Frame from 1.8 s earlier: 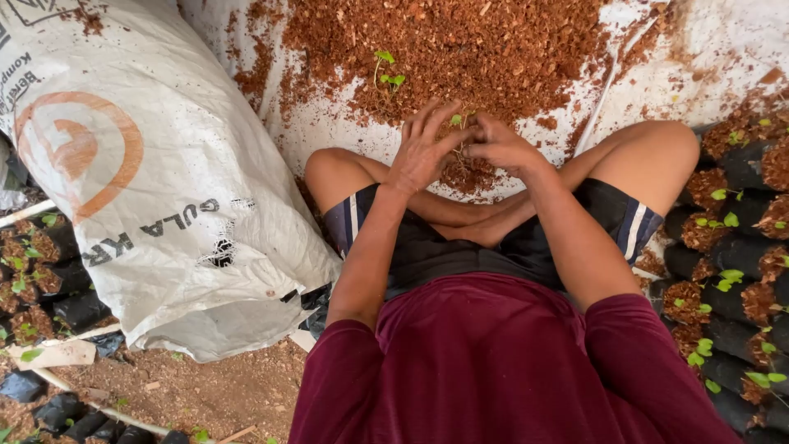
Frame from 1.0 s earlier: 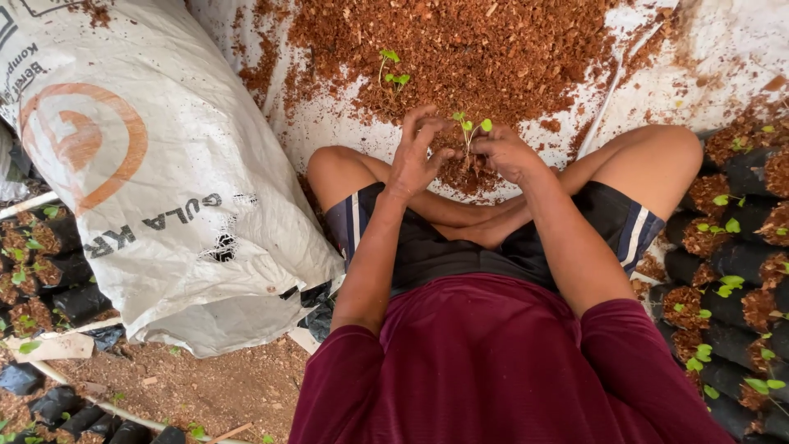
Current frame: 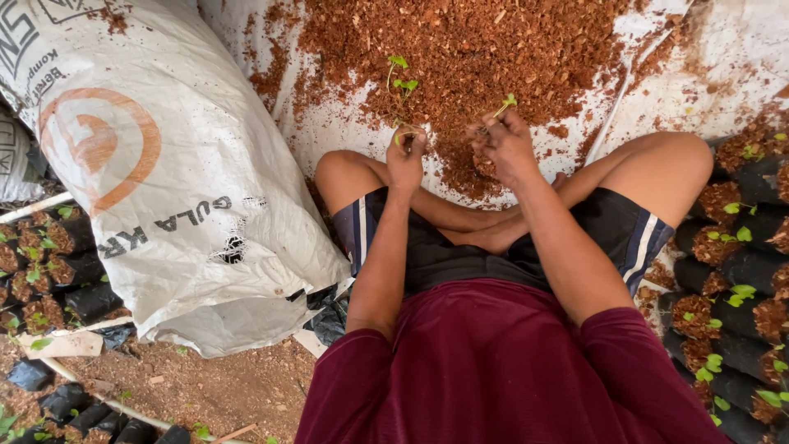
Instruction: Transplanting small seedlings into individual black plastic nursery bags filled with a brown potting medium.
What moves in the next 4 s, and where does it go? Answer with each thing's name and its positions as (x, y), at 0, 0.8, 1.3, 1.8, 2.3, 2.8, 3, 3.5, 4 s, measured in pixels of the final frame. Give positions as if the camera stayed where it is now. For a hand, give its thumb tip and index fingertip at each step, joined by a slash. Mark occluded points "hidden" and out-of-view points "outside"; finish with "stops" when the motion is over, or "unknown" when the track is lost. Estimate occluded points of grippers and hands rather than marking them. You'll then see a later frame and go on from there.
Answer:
black plastic nursery bag: (470, 170) (470, 170) (486, 163) (492, 161) (493, 165) (489, 159) (493, 159) (488, 166) (502, 162)
small green seedling: (503, 107) (454, 152) (474, 163) (468, 159) (480, 153) (491, 147) (497, 146) (490, 154) (500, 150)
left hand: (426, 134)/(423, 132) (457, 155)/(455, 153) (475, 168)/(473, 164) (480, 152)/(479, 150) (484, 165)/(486, 160) (494, 170)/(486, 136) (489, 166)/(485, 143) (481, 168)/(478, 150) (481, 163)/(473, 164)
right hand: (488, 118)/(486, 116) (513, 155)/(510, 151) (506, 175)/(494, 153) (499, 173)/(502, 151) (502, 176)/(500, 159) (496, 179)/(501, 163) (500, 168)/(506, 135) (499, 159)/(493, 151) (516, 160)/(516, 164)

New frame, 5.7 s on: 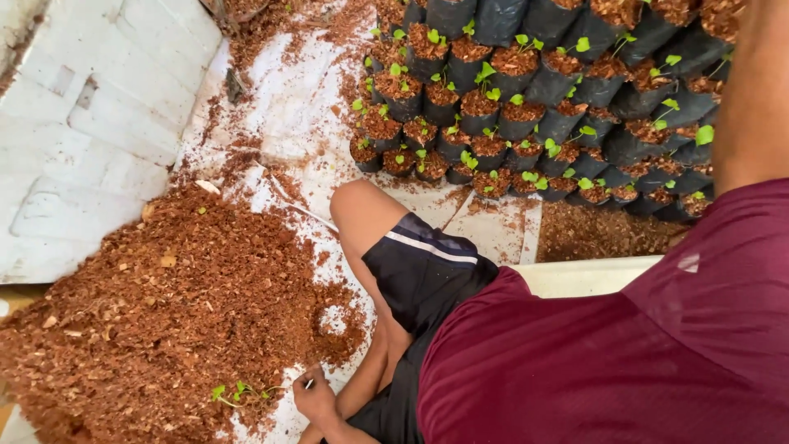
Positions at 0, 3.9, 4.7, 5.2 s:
left hand: (315, 368)/(313, 376) outside outside outside

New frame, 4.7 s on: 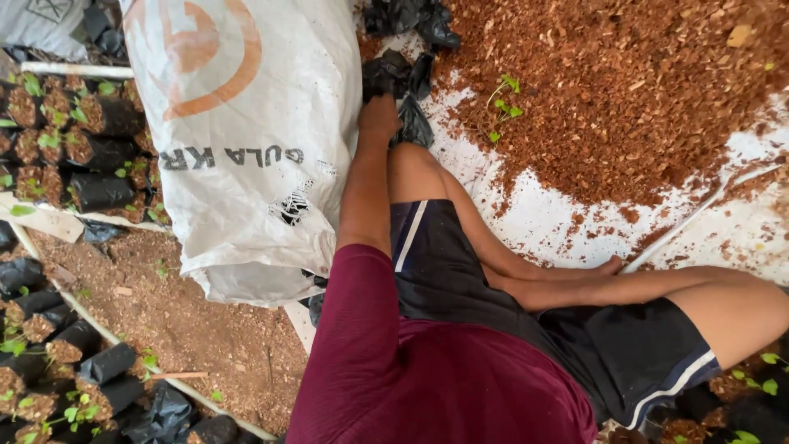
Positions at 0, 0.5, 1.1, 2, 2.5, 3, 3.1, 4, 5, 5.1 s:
black plastic nursery bag: (413, 121) (444, 109) (556, 222) (564, 239) (562, 229) (561, 228) (560, 229) (544, 228) (559, 225) (562, 226)
left hand: (396, 120)/(388, 112) (449, 133)/(435, 115) (557, 233)/(545, 228) (553, 247)/(538, 237) (538, 229)/(543, 218) (536, 222)/(542, 210) (537, 224)/(543, 213) (528, 215)/(522, 211) (552, 236)/(560, 236) (550, 237)/(552, 239)

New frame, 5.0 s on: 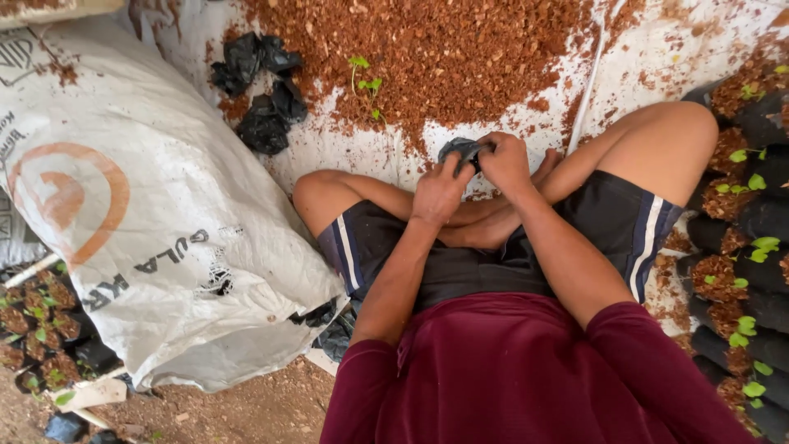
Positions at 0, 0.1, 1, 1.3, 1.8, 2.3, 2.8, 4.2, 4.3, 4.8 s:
black plastic nursery bag: (460, 155) (466, 154) (482, 132) (473, 141) (471, 148) (479, 148) (477, 150) (475, 156) (472, 156) (466, 157)
left hand: (459, 169)/(464, 165) (460, 170)/(462, 170) (501, 72)/outside (459, 53)/(462, 14) (488, 105)/(453, 83) (473, 134)/(470, 131) (460, 141)/(456, 133) (475, 139)/(451, 116) (472, 151)/(451, 129) (452, 150)/(444, 132)
right hand: (486, 152)/(478, 144) (490, 152)/(483, 139) (500, 150)/(489, 122) (489, 147)/(476, 132) (483, 151)/(478, 146) (476, 160)/(468, 144) (478, 159)/(471, 140) (483, 170)/(477, 139) (478, 169)/(481, 135) (469, 145)/(484, 136)

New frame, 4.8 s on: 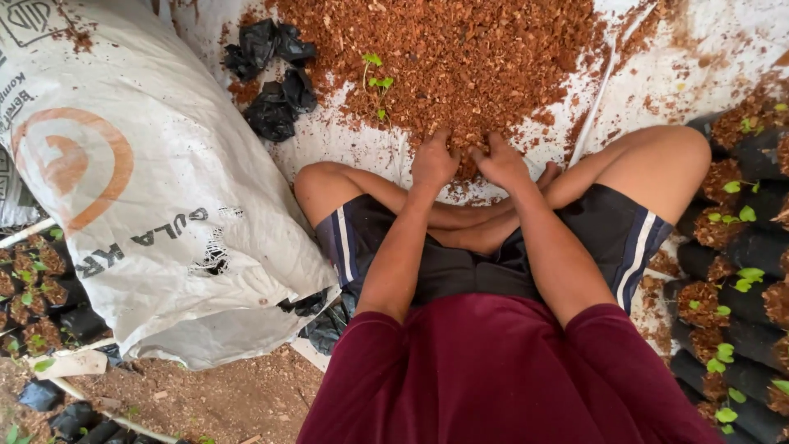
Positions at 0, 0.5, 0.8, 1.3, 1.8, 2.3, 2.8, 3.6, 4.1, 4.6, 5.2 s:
black plastic nursery bag: (467, 160) (466, 159) (472, 162) (475, 158) (475, 158) (484, 172) (451, 175) stops
small green seedling: (370, 60) (370, 60) (370, 60) (370, 60) (370, 60) (370, 60) (370, 60) (391, 90) (421, 141) (435, 145) (438, 144)
left hand: (454, 153)/(447, 135) (449, 158)/(450, 147) (461, 178)/(469, 165) (441, 147)/(475, 133) (451, 155)/(467, 149) (474, 190)/(475, 154) (362, 87)/(351, 77) (415, 122)/(410, 119) (432, 142)/(434, 135) (451, 145)/(442, 139) (436, 136)/(429, 130)
right hand: (472, 149)/(487, 142) (485, 165)/(487, 141) (482, 157)/(485, 143) (476, 166)/(495, 148) (488, 159)/(493, 151) (502, 145)/(500, 142) (476, 140)/(480, 147) (423, 128)/(420, 110) (451, 133)/(461, 115) (457, 120)/(459, 128) (447, 151)/(444, 145)

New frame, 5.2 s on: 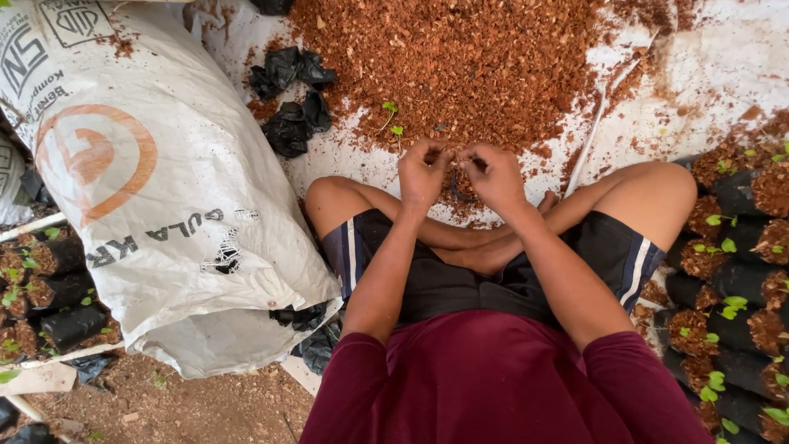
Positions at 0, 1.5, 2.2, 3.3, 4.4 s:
black plastic nursery bag: (460, 187) (461, 187) (476, 192) (491, 180) (461, 191)
small green seedling: (449, 160) (437, 180) hidden hidden (464, 190)
left hand: (451, 150)/(445, 143) (447, 179)/(443, 170) (469, 183)/(468, 176) (476, 180)/(486, 178) (448, 183)/(446, 174)
right hand: (461, 164)/(459, 157) (482, 204)/(472, 184) (482, 199)/(481, 190) (501, 197)/(494, 158) (466, 196)/(466, 184)

